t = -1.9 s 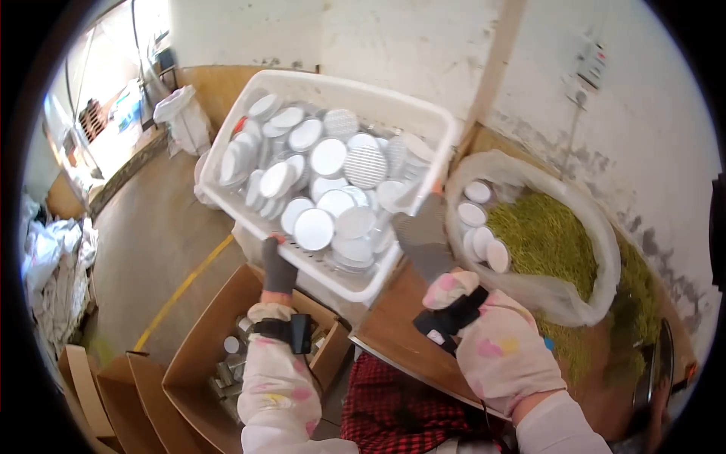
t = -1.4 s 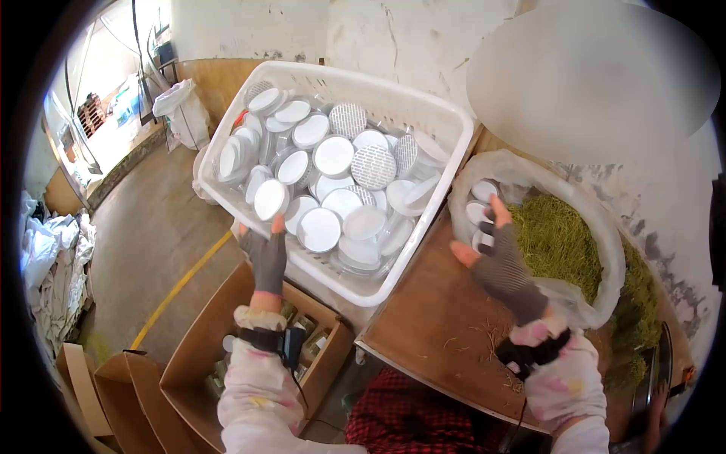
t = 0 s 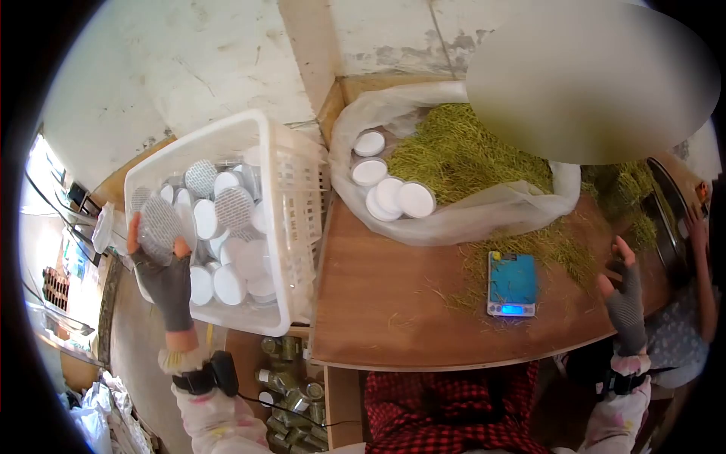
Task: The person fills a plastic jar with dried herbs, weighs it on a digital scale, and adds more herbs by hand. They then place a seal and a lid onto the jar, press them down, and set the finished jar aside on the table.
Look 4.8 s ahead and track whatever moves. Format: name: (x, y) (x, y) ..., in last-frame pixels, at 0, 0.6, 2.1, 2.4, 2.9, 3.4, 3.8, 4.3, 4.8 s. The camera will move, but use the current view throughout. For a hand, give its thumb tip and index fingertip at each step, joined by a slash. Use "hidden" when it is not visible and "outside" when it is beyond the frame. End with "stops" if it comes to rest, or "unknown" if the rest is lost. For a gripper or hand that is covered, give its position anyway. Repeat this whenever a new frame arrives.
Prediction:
clear plastic jar of dried herbs: hidden (644, 238) (584, 240) (578, 248) (536, 250) stops
left hand: (180, 238)/(139, 212) (418, 196)/(421, 157) (525, 319)/(521, 267) (490, 296)/(471, 246) (509, 320)/(499, 274) (485, 319)/(480, 276) (454, 319)/(443, 281) (499, 301)/(494, 255) (510, 294)/(493, 232)
right hand: (603, 280)/(618, 237) (608, 315)/(624, 286) (583, 256)/(614, 208) (577, 262)/(607, 211) (533, 268)/(569, 204) (535, 278)/(573, 212) (567, 311)/(568, 292) (574, 296)/(583, 275) (578, 256)/(580, 236)

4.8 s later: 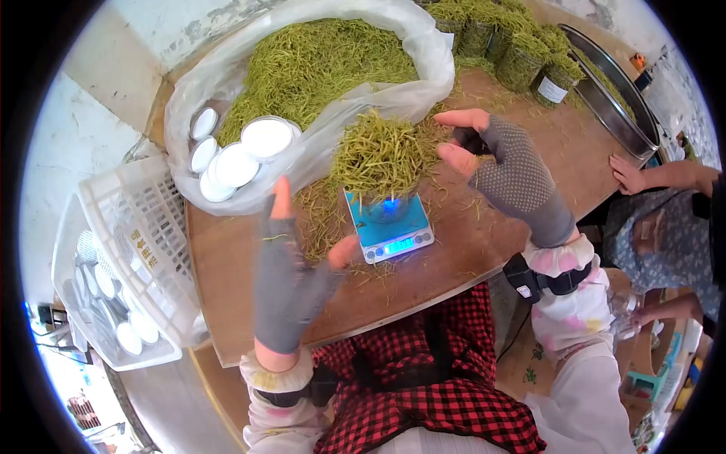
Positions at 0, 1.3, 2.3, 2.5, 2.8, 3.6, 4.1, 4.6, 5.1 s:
clear plastic jar of dried herbs: (382, 168) (376, 159) (379, 170) (379, 170) (379, 170) (383, 168) (369, 175) (372, 173) (375, 172)
round jar lid with white seal: (267, 137) (267, 137) (267, 137) (267, 137) (267, 137) (267, 137) (267, 137) (271, 133) (304, 161)
left hand: (352, 240)/(283, 172) (388, 204)/(331, 133) (339, 248)/(282, 192) (341, 247)/(284, 190) (363, 225)/(312, 171) (365, 162)/(347, 153) (335, 162)/(300, 123) (282, 151)/(245, 120) (304, 196)/(276, 117)
right hand: (443, 152)/(439, 121) (379, 119)/(382, 98) (460, 182)/(458, 149) (450, 190)/(448, 150) (420, 193)/(421, 116) (393, 153)/(392, 127) (388, 162)/(377, 143) stops

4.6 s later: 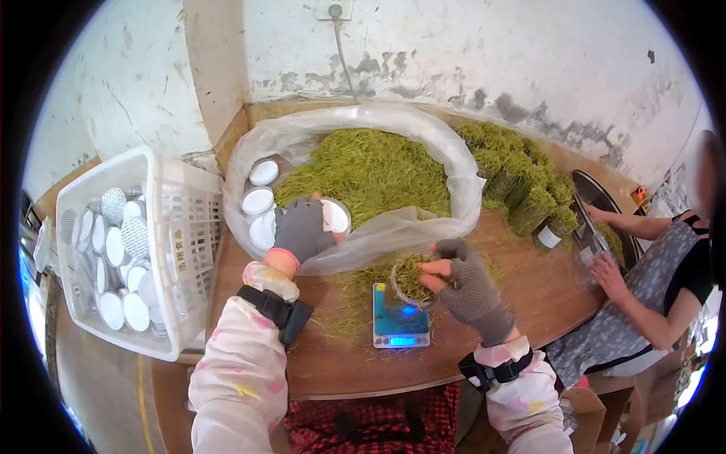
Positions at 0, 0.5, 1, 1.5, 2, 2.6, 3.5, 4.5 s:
clear plastic jar of dried herbs: (411, 283) (413, 282) (424, 285) (431, 289) (431, 293) (434, 321) (404, 324) (433, 294)
round jar lid with white seal: (330, 217) (371, 259) (429, 269) (437, 275) (433, 278) (396, 313) (358, 309) (418, 261)
left hand: (335, 235)/(312, 195) (360, 282)/(365, 221) (439, 296)/(431, 235) (448, 296)/(441, 239) (436, 306)/(451, 254) (425, 351)/(403, 274) (345, 278)/(378, 270) (363, 313)/(353, 272)
right hand: (423, 279)/(423, 264) (423, 280)/(424, 265) (426, 282)/(427, 267) (454, 292)/(458, 271) (463, 293)/(465, 276) (453, 311)/(453, 290) (405, 343)/(440, 306) (476, 282)/(436, 277)

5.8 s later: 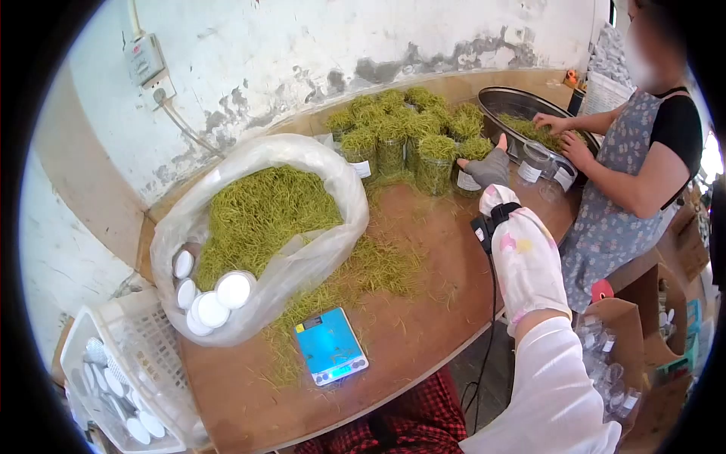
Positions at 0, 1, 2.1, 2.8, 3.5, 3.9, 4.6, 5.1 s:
clear plastic jar of dried herbs: (472, 166) (307, 317) (296, 326) (304, 329) stops
handful of dried green herbs: hidden hidden hidden hidden hidden hidden (343, 284) (364, 261)
left hand: outside/(215, 447) (284, 419)/(254, 380) (313, 383)/(279, 354) (323, 384)/(298, 357) (313, 391)/(284, 362) (270, 396)/(235, 368) (276, 393)/(240, 361) (283, 334)/(271, 326)
right hand: (460, 156)/(503, 133) (313, 340)/(312, 256) (298, 352)/(296, 268) (358, 349)/(355, 306) (367, 352)/(358, 315) (392, 324)/(387, 310) (370, 297)/(370, 281) (379, 275)/(366, 235)

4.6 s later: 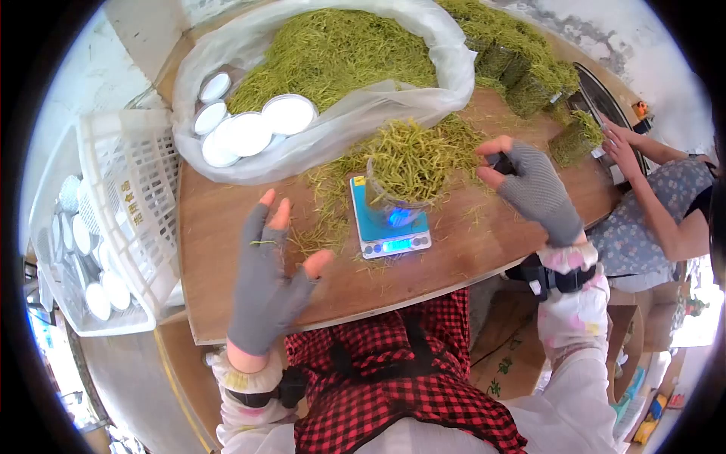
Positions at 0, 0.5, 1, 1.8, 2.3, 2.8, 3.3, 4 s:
handful of dried green herbs: (456, 142) (450, 138) (393, 134) (407, 150) hidden hidden hidden hidden
left hand: (324, 253)/(288, 197) (344, 181)/(328, 168) (380, 142)/(385, 135) (417, 214)/(375, 118) (414, 213)/(394, 137) (364, 233)/(302, 148) (322, 240)/(271, 183) (386, 225)/(349, 158)
right hand: (485, 167)/(485, 151) (464, 157)/(461, 115) (399, 148)/(389, 132) (422, 152)/(419, 125) (390, 185)/(388, 165) (497, 169)/(488, 149) (405, 303)/(392, 282) (457, 204)/(460, 164)

